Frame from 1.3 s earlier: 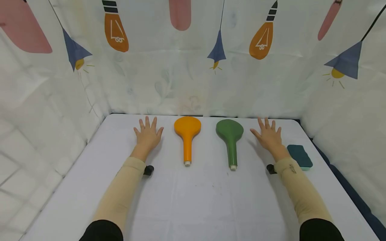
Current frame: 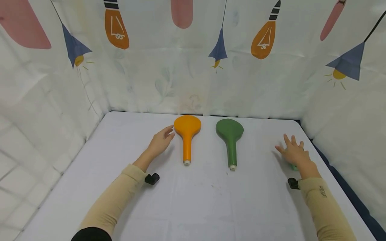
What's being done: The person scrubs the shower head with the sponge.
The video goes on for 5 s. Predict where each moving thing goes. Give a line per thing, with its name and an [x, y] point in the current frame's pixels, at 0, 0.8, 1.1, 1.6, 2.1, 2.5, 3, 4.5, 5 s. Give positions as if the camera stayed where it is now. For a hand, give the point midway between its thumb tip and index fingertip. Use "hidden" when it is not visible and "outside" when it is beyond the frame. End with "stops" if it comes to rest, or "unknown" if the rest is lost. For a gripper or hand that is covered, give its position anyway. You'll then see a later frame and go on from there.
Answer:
orange shower head: [188, 133] [188, 133] [188, 133] [186, 133] [181, 133] [180, 131] [179, 130] [179, 127] [178, 126]
green two-layer sponge: [296, 163] [296, 163] [293, 155] [291, 151] [283, 142] [272, 136] [246, 129] [192, 118] [194, 113]
left hand: [167, 130] [172, 139] [174, 140] [177, 141] [174, 139] [169, 138] [167, 139] [168, 135] [167, 133]

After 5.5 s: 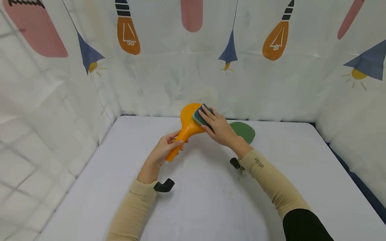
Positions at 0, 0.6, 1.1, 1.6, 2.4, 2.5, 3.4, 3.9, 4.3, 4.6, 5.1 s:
green two-layer sponge: [204, 116] [198, 121] [213, 115] [199, 120] [215, 117] [211, 119] [217, 116] [200, 122] [213, 113] [199, 121] [206, 111]
right hand: [195, 118] [190, 125] [205, 113] [190, 126] [207, 118] [203, 122] [208, 116] [192, 127] [204, 113] [190, 124] [198, 114]

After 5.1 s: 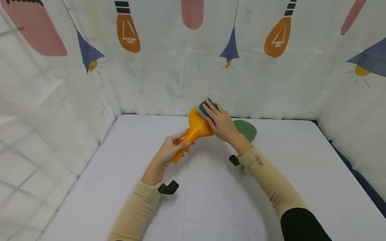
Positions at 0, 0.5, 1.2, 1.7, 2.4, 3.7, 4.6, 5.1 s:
orange shower head: [195, 130] [195, 130] [195, 128] [192, 135] [196, 129] [198, 132] [202, 135] [202, 133]
green two-layer sponge: [207, 110] [208, 121] [216, 113] [198, 122] [216, 114] [209, 118] [211, 113] [211, 109]
right hand: [199, 112] [200, 125] [207, 112] [187, 127] [207, 114] [201, 121] [200, 115] [201, 111]

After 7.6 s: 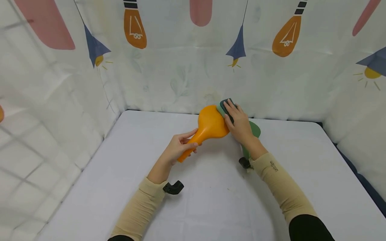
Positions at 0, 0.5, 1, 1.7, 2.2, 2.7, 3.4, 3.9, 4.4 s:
orange shower head: [206, 130] [197, 131] [198, 125] [199, 124] [198, 126] [203, 124] [201, 124] [208, 128] [208, 132]
green two-layer sponge: [227, 110] [208, 124] [221, 114] [228, 111] [211, 126] [238, 107] [229, 115] [237, 112] [220, 112]
left hand: [192, 136] [188, 132] [187, 131] [186, 130] [189, 131] [189, 131] [189, 130] [195, 137] [198, 140]
right hand: [218, 109] [199, 130] [210, 120] [218, 115] [202, 135] [229, 110] [222, 118] [231, 111] [211, 116]

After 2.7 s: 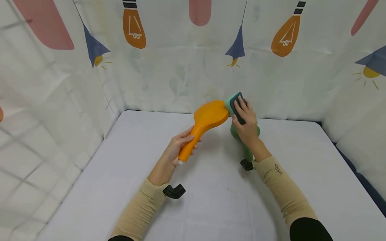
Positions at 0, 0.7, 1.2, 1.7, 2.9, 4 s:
orange shower head: [202, 124] [201, 124] [208, 128] [208, 132] [205, 134] [209, 125]
green two-layer sponge: [237, 107] [229, 115] [236, 112] [220, 112] [210, 113] [238, 105]
left hand: [189, 131] [189, 130] [195, 137] [197, 140] [197, 141] [195, 137]
right hand: [229, 109] [222, 118] [231, 111] [210, 116] [201, 120] [233, 100]

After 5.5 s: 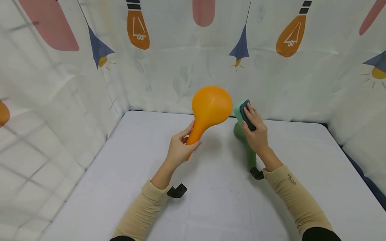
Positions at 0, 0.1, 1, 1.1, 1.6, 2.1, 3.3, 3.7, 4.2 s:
orange shower head: [204, 119] [204, 118] [210, 125] [211, 126] [213, 128] [211, 130] [208, 135] [212, 130] [205, 125]
green two-layer sponge: [244, 114] [244, 115] [242, 112] [241, 111] [237, 108] [225, 111] [209, 115] [228, 100] [231, 112]
left hand: [192, 132] [191, 131] [200, 135] [200, 135] [202, 137] [199, 133] [200, 135] [198, 134] [192, 130]
right hand: [240, 117] [239, 116] [236, 113] [235, 112] [228, 110] [214, 115] [200, 122] [216, 105] [222, 116]

